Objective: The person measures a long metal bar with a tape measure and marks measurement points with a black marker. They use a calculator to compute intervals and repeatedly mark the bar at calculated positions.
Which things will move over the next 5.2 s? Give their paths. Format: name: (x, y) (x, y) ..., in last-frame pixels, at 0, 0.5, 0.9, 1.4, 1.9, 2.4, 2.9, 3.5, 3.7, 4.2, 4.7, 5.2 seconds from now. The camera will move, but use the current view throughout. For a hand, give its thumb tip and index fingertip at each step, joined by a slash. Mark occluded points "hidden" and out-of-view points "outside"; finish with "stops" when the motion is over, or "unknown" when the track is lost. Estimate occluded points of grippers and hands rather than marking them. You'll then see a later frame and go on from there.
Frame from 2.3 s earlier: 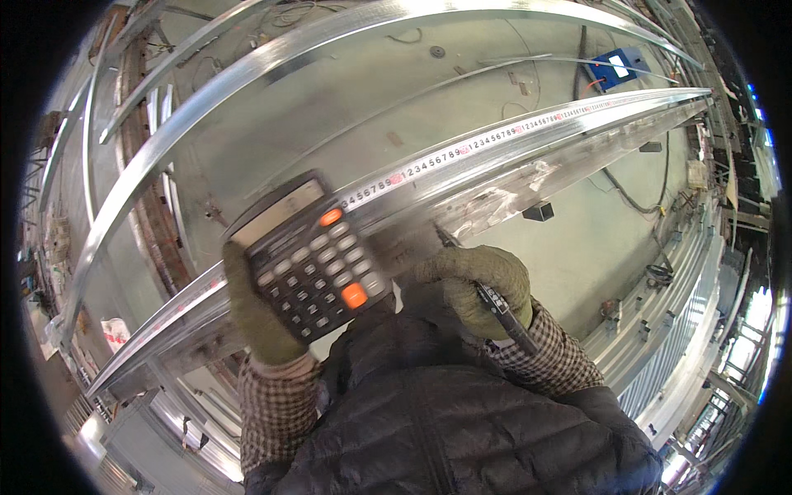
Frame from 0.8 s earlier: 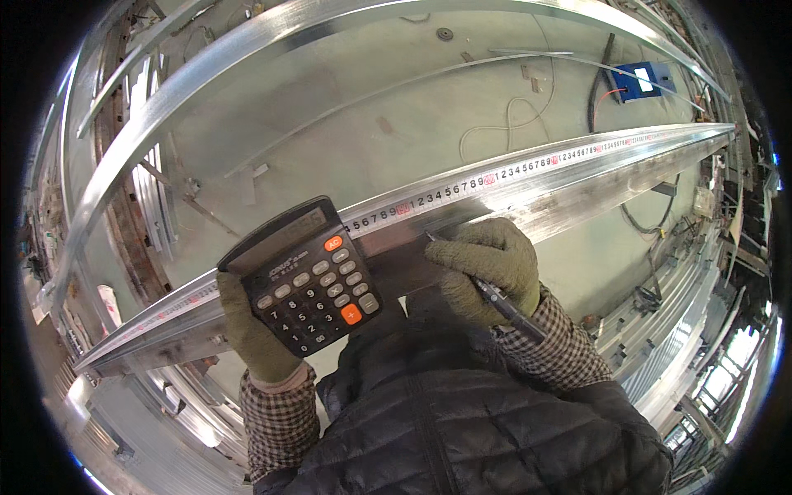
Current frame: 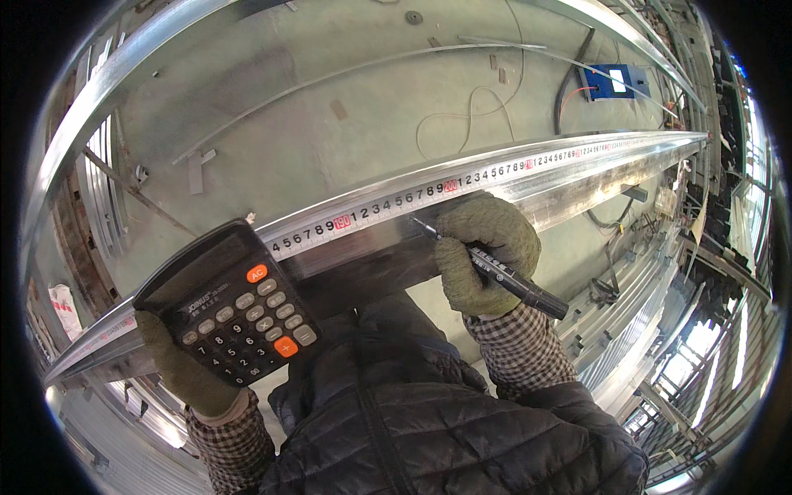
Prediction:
black calculator: (228, 303) (228, 308) (226, 306) (244, 305) (356, 297) (393, 258) (344, 250) (340, 257) (332, 260) (335, 257) (354, 248) (456, 228)
black marker: (495, 270) (495, 269) (503, 267) (511, 331) (504, 362) (581, 280) (577, 230) (574, 229) (574, 227) (568, 224) (592, 237) (567, 299)
left hand: (143, 317)/(180, 271) (138, 324)/(170, 273) (140, 320)/(173, 274) (144, 294)/(205, 246) (226, 270)/(343, 215) (284, 242)/(359, 185) (238, 257)/(289, 208) (232, 280)/(275, 215) (227, 284)/(265, 222) (230, 278)/(275, 218) (250, 257)/(301, 198) (366, 180)/(443, 156)
right hand: (439, 233)/(444, 224) (435, 234)/(439, 224) (438, 234)/(443, 225) (450, 302)/(449, 288) (452, 359)/(457, 352) (541, 263)/(541, 250) (534, 212)/(539, 193) (532, 203)/(541, 194) (531, 202)/(540, 191) (528, 199)/(534, 187) (555, 217)/(555, 212) (527, 290)/(544, 269)

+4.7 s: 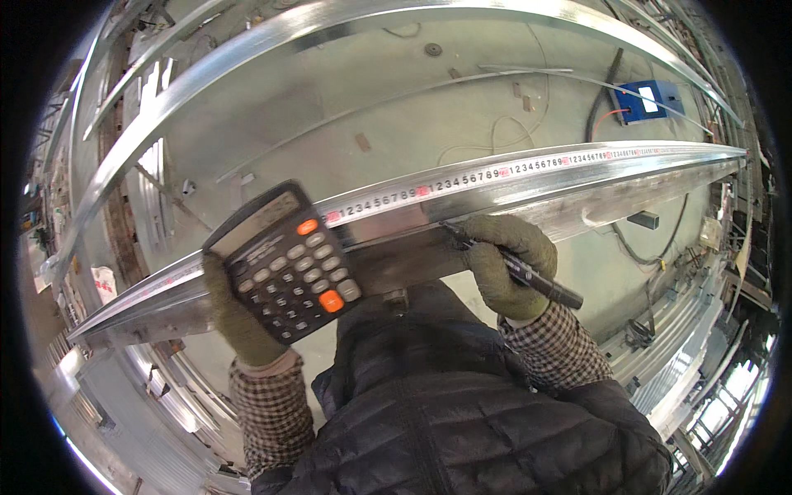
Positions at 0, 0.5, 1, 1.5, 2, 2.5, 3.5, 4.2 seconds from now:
black calculator: (283, 262) (332, 250) (353, 233) (342, 235) (338, 246) (329, 252) (325, 260) (326, 261)
black marker: (516, 266) (463, 333) (539, 294) (563, 243) (560, 234) (573, 230) (578, 223) (581, 224)
left hand: (205, 258)/(250, 224) (247, 215)/(323, 192) (271, 195)/(340, 179) (264, 212)/(309, 189) (254, 228)/(300, 204) (245, 238)/(290, 211) (240, 245)/(280, 215) (240, 246)/(284, 215)
right hand: (465, 243)/(465, 238) (425, 317)/(404, 293) (495, 267)/(498, 242) (520, 224)/(517, 202) (514, 216)/(514, 202) (528, 213)/(531, 198) (535, 202)/(537, 191) (532, 203)/(537, 189)

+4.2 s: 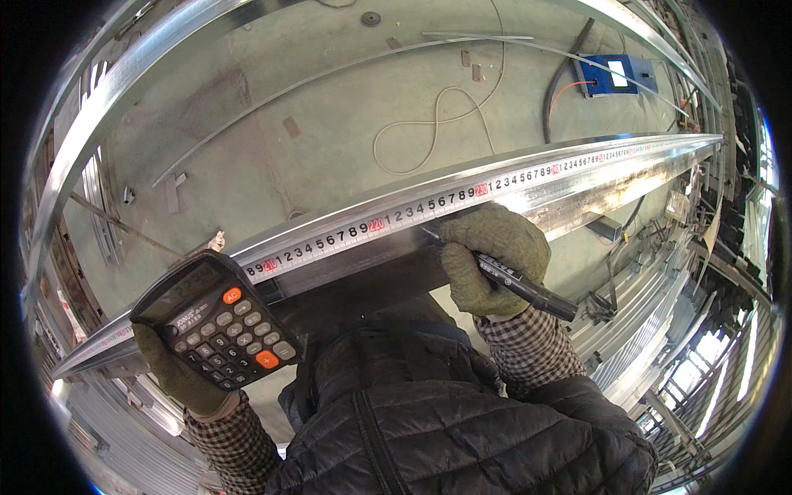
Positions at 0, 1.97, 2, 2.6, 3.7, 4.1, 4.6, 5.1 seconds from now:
black calculator: (215, 322) (292, 309) (300, 303) (376, 253) (334, 272) (336, 278) (344, 276) (328, 280)
black marker: (502, 275) (461, 386) (465, 381) (580, 268) (580, 245) (585, 240) (584, 239) (597, 241)
left hand: (136, 329)/(167, 282) (173, 288)/(261, 233) (180, 281)/(272, 227) (264, 235)/(337, 185) (229, 281)/(277, 230) (230, 278)/(281, 217) (238, 283)/(295, 217) (224, 288)/(272, 231)
right hand: (438, 244)/(442, 230) (407, 371)/(388, 367) (415, 365)/(395, 361) (533, 254)/(544, 232) (527, 223)/(537, 204) (541, 209)/(546, 199) (538, 209)/(543, 199) (545, 221)/(548, 209)

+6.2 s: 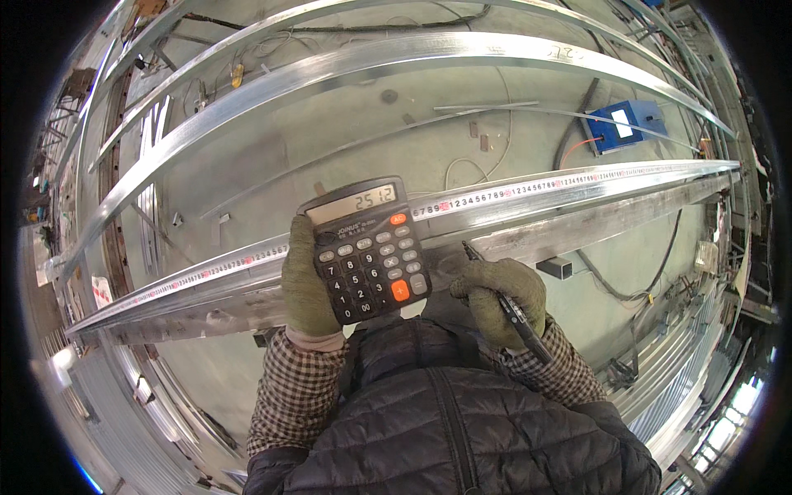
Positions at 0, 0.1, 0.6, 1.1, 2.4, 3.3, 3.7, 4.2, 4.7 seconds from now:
black calculator: (365, 250) (368, 245) (350, 254) (346, 262) (342, 268) (427, 244) (466, 241) (478, 222) (456, 233)
black marker: (509, 307) (520, 292) (552, 247) (554, 244) (561, 236) (575, 283) (559, 314) (607, 259) (604, 240)
left hand: (298, 214)/(361, 201) (305, 211)/(364, 198) (285, 235)/(325, 218) (276, 245)/(311, 225) (273, 252)/(308, 225) (358, 211)/(406, 200) (408, 197)/(462, 192) (432, 186)/(457, 177) (406, 206)/(428, 198)
right hand: (462, 289)/(455, 277) (476, 280)/(473, 264) (512, 239)/(512, 215) (518, 227)/(520, 215) (526, 220)/(528, 207) (533, 264)/(534, 243) (525, 291)/(521, 280) (578, 246)/(576, 237) (572, 230)/(572, 207)

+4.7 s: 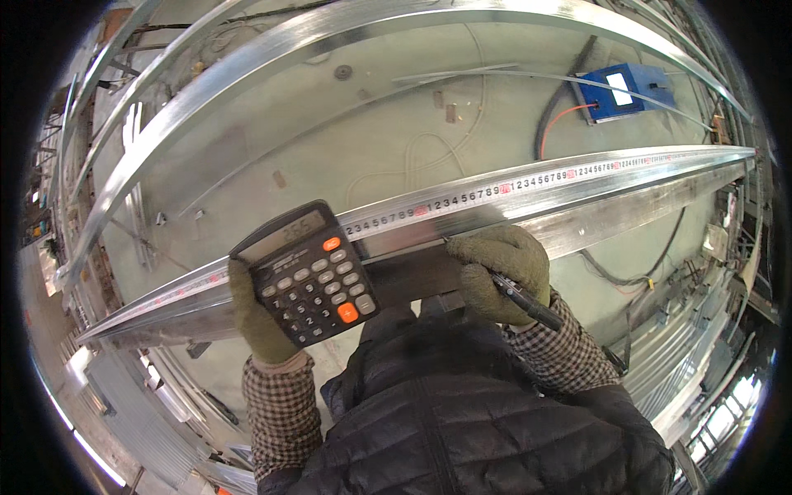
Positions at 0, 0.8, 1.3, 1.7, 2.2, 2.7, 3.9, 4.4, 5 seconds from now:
black calculator: (304, 275) (296, 286) (297, 283) (301, 282) (349, 280) (386, 277) (369, 265) (365, 266) (374, 261)
black marker: (509, 288) (532, 259) (532, 259) (553, 256) (505, 360) (530, 354) (616, 224) (617, 220) (634, 221)
left hand: (231, 264)/(277, 236) (219, 276)/(261, 243) (220, 278)/(268, 237) (222, 271)/(266, 238) (250, 251)/(339, 221) (295, 243)/(378, 215) (285, 247)/(330, 222) (280, 249)/(323, 218) (291, 244)/(343, 215)
right hand: (460, 269)/(456, 240) (490, 231)/(497, 219) (487, 230)/(492, 216) (504, 239)/(513, 230) (461, 336)/(445, 322) (483, 327)/(469, 320) (583, 196)/(589, 187) (581, 189)/(584, 181) (602, 201)/(604, 195)

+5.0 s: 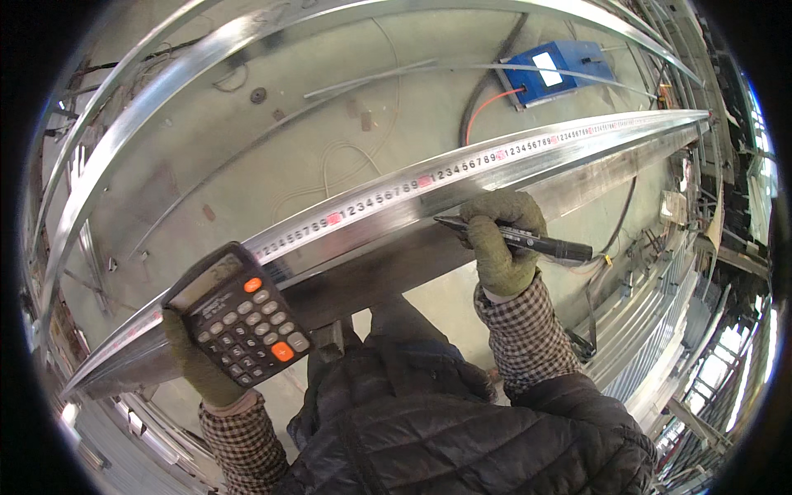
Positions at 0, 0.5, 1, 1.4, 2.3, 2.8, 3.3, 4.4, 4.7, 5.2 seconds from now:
black calculator: (236, 317) (237, 420) (207, 446) (172, 436) (105, 404) (108, 403) (116, 409) (151, 389) (167, 395) (192, 389)
black marker: (517, 238) (318, 372) (224, 426) (166, 421) (143, 412) (143, 417) (150, 427) (231, 454) (267, 452) (296, 453)
left hand: (164, 314)/(205, 279) (190, 413)/(210, 388) (180, 446)/(189, 423) (153, 440)/(158, 418) (92, 410)/(90, 389) (91, 403)/(91, 382) (96, 402)/(96, 379) (116, 373)/(124, 349) (127, 378)/(137, 350) (146, 363)/(172, 333)
right hand: (467, 220)/(471, 211) (282, 358)/(270, 352) (203, 414)/(188, 404) (159, 416)/(146, 412) (138, 403)/(129, 393) (138, 407)/(128, 396) (144, 417)/(134, 407) (214, 440)/(202, 429) (247, 437)/(236, 427) (276, 432)/(270, 422)

